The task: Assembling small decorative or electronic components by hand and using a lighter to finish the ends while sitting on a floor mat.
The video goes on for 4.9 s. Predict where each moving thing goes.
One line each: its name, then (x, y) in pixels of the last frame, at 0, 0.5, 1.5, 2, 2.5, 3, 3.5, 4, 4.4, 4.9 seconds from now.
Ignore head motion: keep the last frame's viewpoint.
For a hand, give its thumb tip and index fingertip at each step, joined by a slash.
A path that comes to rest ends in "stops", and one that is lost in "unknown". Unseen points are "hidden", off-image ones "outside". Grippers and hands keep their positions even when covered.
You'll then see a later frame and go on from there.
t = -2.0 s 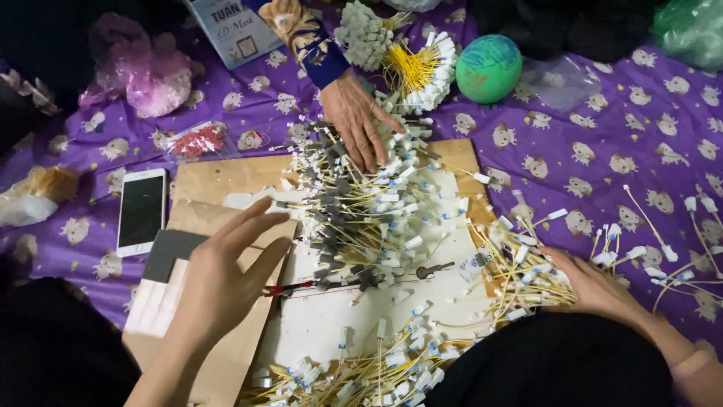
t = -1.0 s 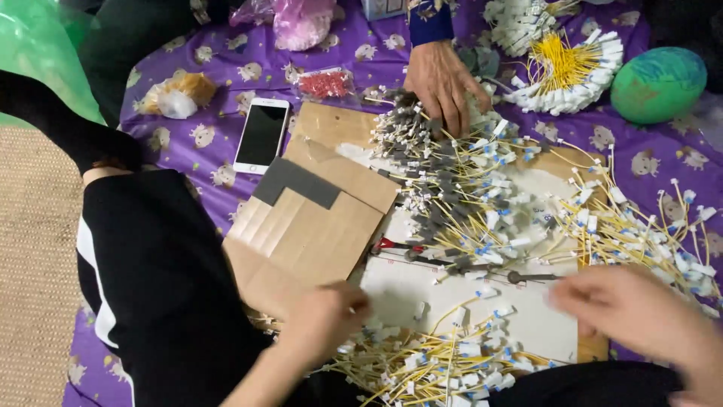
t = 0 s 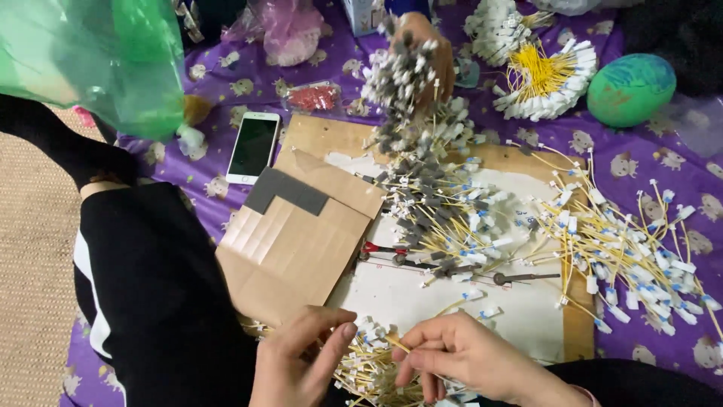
yellow wire with white connectors: (398, 344) (380, 242) (381, 244) (380, 243) (381, 243) (383, 244) (382, 244) (390, 242) (391, 254) (394, 258)
small grey foam strip: (259, 198) (259, 198) (255, 191) (253, 187) (317, 273) (378, 261) (380, 262) (381, 247) (375, 267) (380, 266)
left hand: (350, 333)/(351, 327) (353, 236)/(359, 238) (254, 194)/(257, 193) (248, 193)/(262, 181) (290, 249)/(325, 274) (373, 262)/(346, 242) (374, 254)/(346, 244) (363, 272)/(370, 291) (366, 255)/(384, 259) (358, 267)/(372, 247)
right hand: (413, 363)/(397, 363) (393, 250)/(380, 239) (396, 254)/(386, 239) (398, 255)/(388, 240) (399, 255)/(387, 242) (399, 258)/(388, 246) (400, 258)/(390, 247) (399, 249)/(395, 244) (405, 260)/(398, 246) (407, 263)/(403, 251)

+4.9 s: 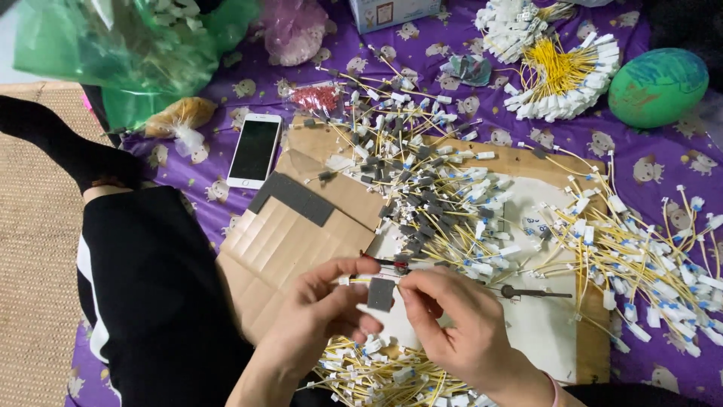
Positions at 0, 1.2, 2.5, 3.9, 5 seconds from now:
yellow wire with white connectors: (395, 285) (389, 286) (399, 308) hidden hidden
small grey foam strip: (381, 294) (377, 283) (388, 313) hidden hidden
left hand: (359, 292)/(374, 269) (362, 287)/(368, 274) (388, 337)/(394, 295) (444, 344)/(435, 338) (260, 224)/(262, 199)
right hand: (408, 293)/(404, 282) (401, 299)/(397, 288) (411, 306)/(399, 312) (408, 308)/(395, 295) (394, 273)/(389, 254)

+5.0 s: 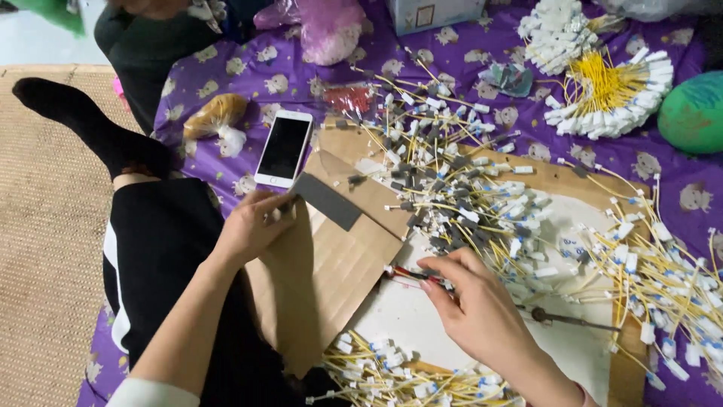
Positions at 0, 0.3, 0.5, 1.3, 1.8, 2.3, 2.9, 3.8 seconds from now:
small grey foam strip: (287, 203) (287, 199) (285, 200) hidden hidden (375, 311) (411, 291) hidden
left hand: (288, 221)/(291, 197) (277, 211)/(287, 193) (274, 207)/(285, 193) (277, 199)/(298, 195) (274, 222)/(285, 229) (370, 320)/(371, 277) (405, 292)/(382, 269) (413, 284)/(383, 267)
right hand: (427, 287)/(422, 266) (429, 289)/(420, 264) (429, 288)/(419, 264) (427, 289)/(416, 264) (432, 289)/(420, 263) (428, 295)/(418, 280) stops

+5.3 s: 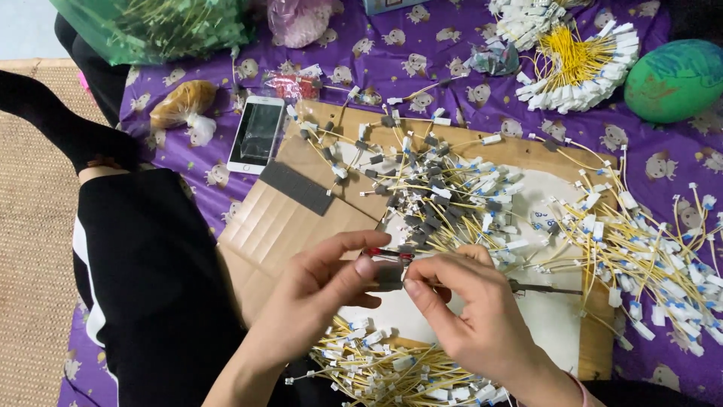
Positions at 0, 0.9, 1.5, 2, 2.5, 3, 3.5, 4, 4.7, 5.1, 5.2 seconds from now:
yellow wire with white connectors: (403, 275) (402, 298) hidden hidden hidden hidden hidden hidden hidden hidden hidden
small grey foam strip: (387, 277) (386, 301) hidden hidden hidden hidden hidden hidden hidden hidden hidden
small grey foam strip: hidden hidden hidden hidden hidden hidden hidden (318, 206) (295, 186) (342, 282) (360, 299)
left hand: (369, 266)/(387, 240) (390, 316)/(394, 271) (394, 179)/(381, 143) (394, 218)/(400, 208) (359, 243)/(367, 237) (350, 232)/(366, 229) (345, 251)/(354, 242) (313, 215)/(327, 194) (289, 195)/(299, 165) (325, 269)/(349, 272) (334, 278)/(366, 291)
right hand: (411, 289)/(408, 293) (413, 305)/(406, 302) (513, 250)/(486, 248) (482, 358)/(454, 348) (401, 263)/(389, 246) (398, 258)/(384, 246) (401, 263)/(389, 252) (408, 272)/(389, 255) stops

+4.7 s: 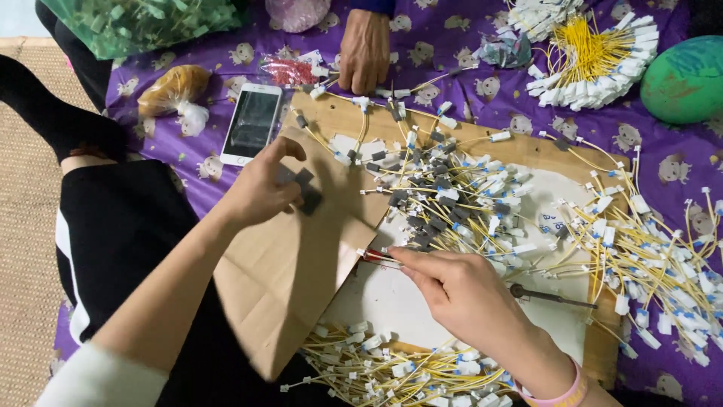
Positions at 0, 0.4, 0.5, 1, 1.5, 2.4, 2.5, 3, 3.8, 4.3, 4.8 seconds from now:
yellow wire with white connectors: (386, 258) (389, 258) (388, 260) (390, 259) (394, 259) (389, 258) (388, 258) (388, 259) (397, 259) (397, 275) (389, 285)
small grey foam strip: (296, 181) (344, 286) (363, 305) (390, 287) (403, 293) (389, 283) (387, 280) (387, 275) (390, 271) (388, 293) (380, 282)
left hand: (290, 190)/(301, 158) (327, 269)/(351, 271) (336, 278)/(369, 292) (383, 279)/(355, 255) (398, 284)/(364, 265) (366, 282)/(375, 289) (382, 284)/(377, 291) (381, 277)/(375, 288) (381, 289)/(397, 326) (378, 277)/(400, 267) (370, 293)/(373, 216)
right hand: (410, 273)/(393, 254) (414, 276)/(390, 252) (410, 278)/(390, 254) (412, 277)/(396, 257) (413, 278)/(400, 249) (412, 275)/(400, 253) (412, 275)/(400, 255) (411, 276)/(399, 260) (413, 271)/(407, 264) (415, 283)/(406, 277) (406, 299)/(401, 290)

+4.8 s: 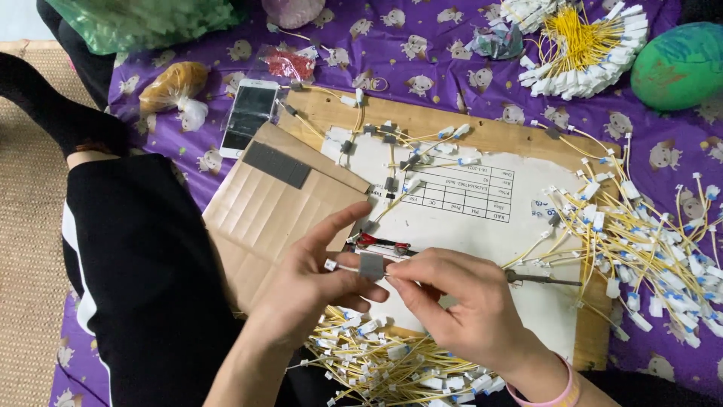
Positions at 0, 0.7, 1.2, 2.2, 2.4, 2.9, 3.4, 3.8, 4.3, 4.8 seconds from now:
yellow wire with white connectors: (382, 272) (400, 279) (388, 246) (366, 186) stops
small grey foam strip: (372, 267) (389, 282) (376, 247) (351, 184) stops
small grey foam strip: hidden hidden hidden hidden hidden (293, 176) (311, 203) (329, 229) (358, 270) (379, 262)
left hand: (363, 281)/(366, 206) (376, 290)/(380, 235) (382, 230)/(391, 220) (353, 244)/(344, 216) (352, 228)/(352, 216) (298, 189)/(293, 165) (283, 170)/(288, 167) (280, 205)/(294, 208) (352, 277)/(349, 240) (370, 266)/(345, 244)
right hand: (399, 286)/(394, 277) (411, 285)/(404, 291) (434, 243)/(424, 215) (401, 253)/(380, 241) (396, 256)/(385, 232) (404, 259)/(387, 235) (403, 258)/(387, 237) (405, 258)/(388, 234) (407, 261)/(392, 237) (408, 261)/(396, 240)

